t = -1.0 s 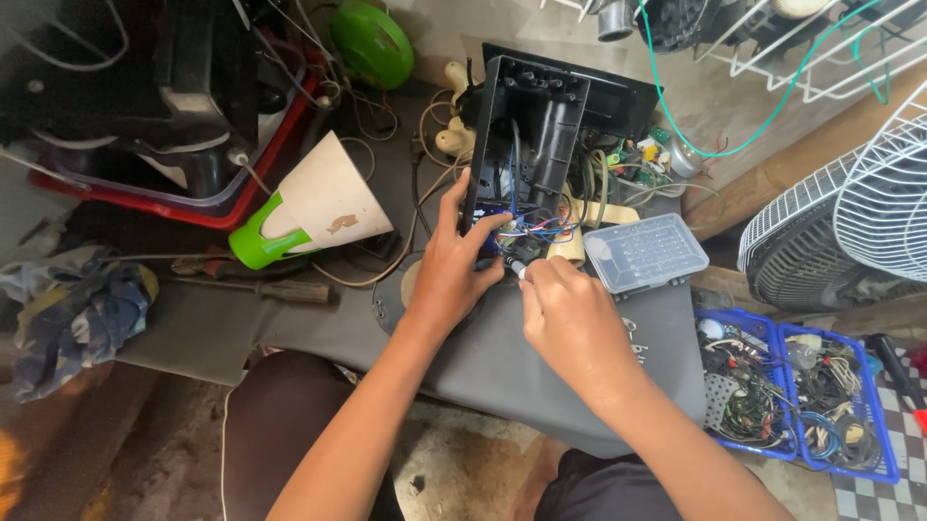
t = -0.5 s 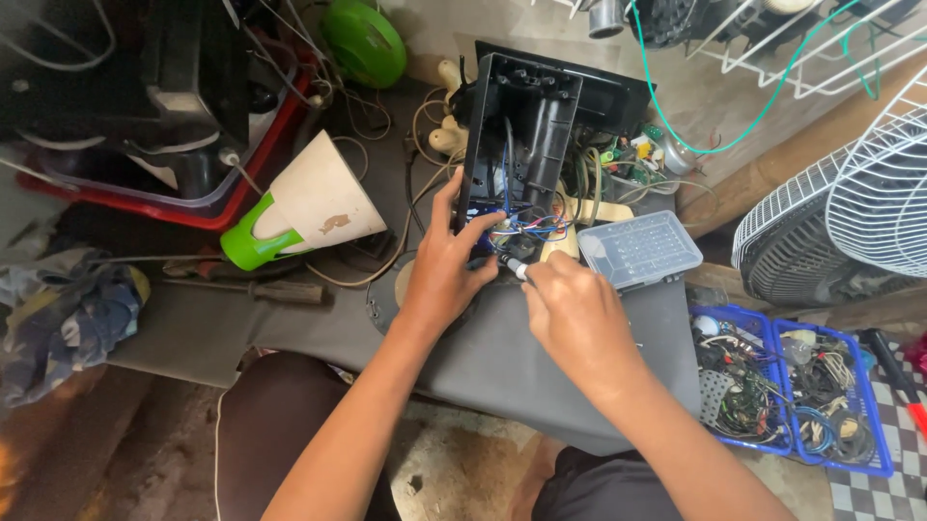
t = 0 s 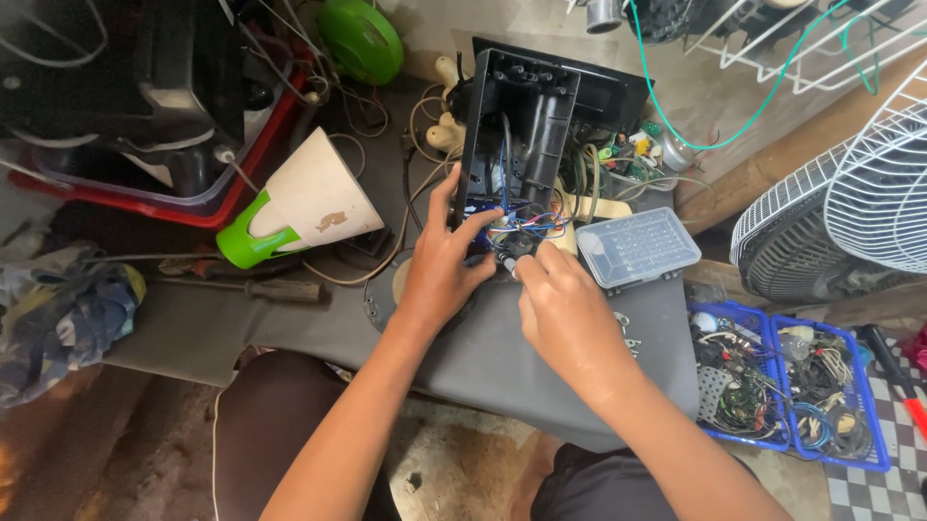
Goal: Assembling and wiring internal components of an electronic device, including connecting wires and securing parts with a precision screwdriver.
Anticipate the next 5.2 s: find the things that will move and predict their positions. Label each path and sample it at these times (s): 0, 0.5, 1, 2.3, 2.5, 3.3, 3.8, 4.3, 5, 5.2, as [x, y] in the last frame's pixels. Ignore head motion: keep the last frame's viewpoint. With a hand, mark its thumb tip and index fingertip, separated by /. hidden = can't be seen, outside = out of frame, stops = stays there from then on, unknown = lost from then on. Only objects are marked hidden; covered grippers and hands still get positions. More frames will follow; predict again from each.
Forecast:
left hand: [488, 256]/[499, 215] [487, 257]/[497, 216] [486, 258]/[495, 219] [484, 259]/[493, 223] [485, 259]/[494, 223] [485, 259]/[493, 225] [485, 259]/[489, 198] [486, 259]/[489, 200] [488, 257]/[493, 219] [489, 258]/[493, 225]
right hand: [537, 283]/[524, 277] [525, 298]/[525, 267] [518, 279]/[534, 293] [537, 282]/[534, 293] [536, 283]/[537, 281] [536, 277]/[536, 273] [522, 275]/[529, 309] [529, 280]/[526, 293] [534, 287]/[535, 297] [531, 284]/[538, 287]

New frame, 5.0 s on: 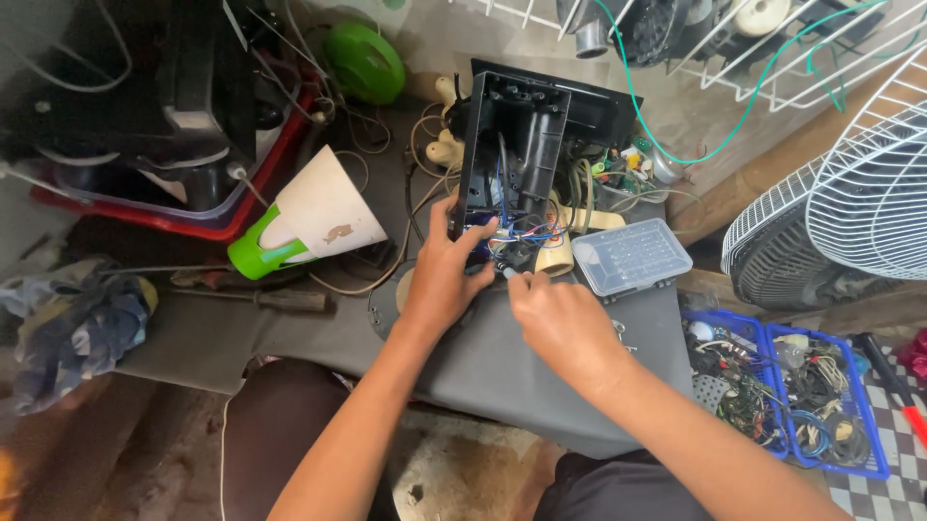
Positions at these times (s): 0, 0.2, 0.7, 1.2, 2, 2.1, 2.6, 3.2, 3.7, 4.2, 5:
left hand: [487, 264]/[491, 228] [488, 265]/[491, 233] [488, 265]/[487, 239] [488, 263]/[484, 239] [489, 265]/[485, 239] [488, 263]/[484, 240] stops

